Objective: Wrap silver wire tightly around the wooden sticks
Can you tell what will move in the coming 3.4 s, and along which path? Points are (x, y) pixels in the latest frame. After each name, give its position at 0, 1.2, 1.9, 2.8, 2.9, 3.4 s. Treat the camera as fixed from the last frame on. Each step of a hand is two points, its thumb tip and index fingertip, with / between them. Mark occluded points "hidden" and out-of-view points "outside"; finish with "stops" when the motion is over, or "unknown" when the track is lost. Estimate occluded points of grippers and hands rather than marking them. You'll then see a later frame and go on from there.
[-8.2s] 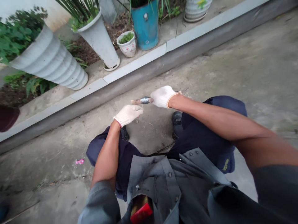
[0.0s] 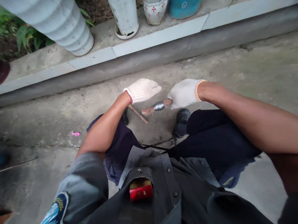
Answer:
wooden stick with silver wire coil: (160, 106) (166, 93) (162, 106) (165, 101) (163, 103) (168, 66)
left hand: (159, 88)/(154, 96) (159, 93)/(152, 100) (157, 92)/(152, 97) (157, 82)/(152, 90) (158, 84)/(152, 92) (158, 87)/(154, 94)
right hand: (171, 106)/(179, 103) (177, 97)/(185, 93) (176, 108)/(183, 103) (175, 106)/(184, 100) (175, 105)/(184, 99) (172, 81)/(185, 79)

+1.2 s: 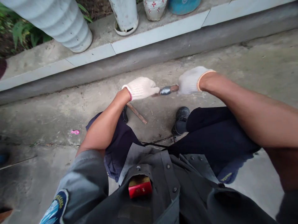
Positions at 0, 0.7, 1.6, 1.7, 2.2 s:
wooden stick with silver wire coil: (166, 90) (162, 103) (165, 98) (163, 100) (168, 62)
left hand: (158, 90)/(152, 97) (157, 89)/(152, 94) (156, 79)/(152, 87) (158, 81)/(151, 89) (158, 84)/(154, 91)
right hand: (176, 94)/(185, 90) (176, 105)/(183, 100) (175, 103)/(183, 97) (175, 102)/(184, 96) (172, 77)/(185, 76)

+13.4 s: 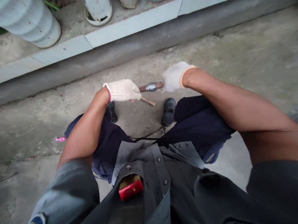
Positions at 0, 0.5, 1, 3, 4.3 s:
wooden stick with silver wire coil: (152, 86) (142, 74) (138, 69) (142, 91) (142, 91)
plain wooden stick: (146, 100) (146, 100) (146, 100) (116, 52) (128, 79)
right hand: (163, 93)/(171, 86) (152, 86)/(160, 84) (147, 87)/(156, 87) (147, 82)/(149, 81) (141, 88)/(143, 84)

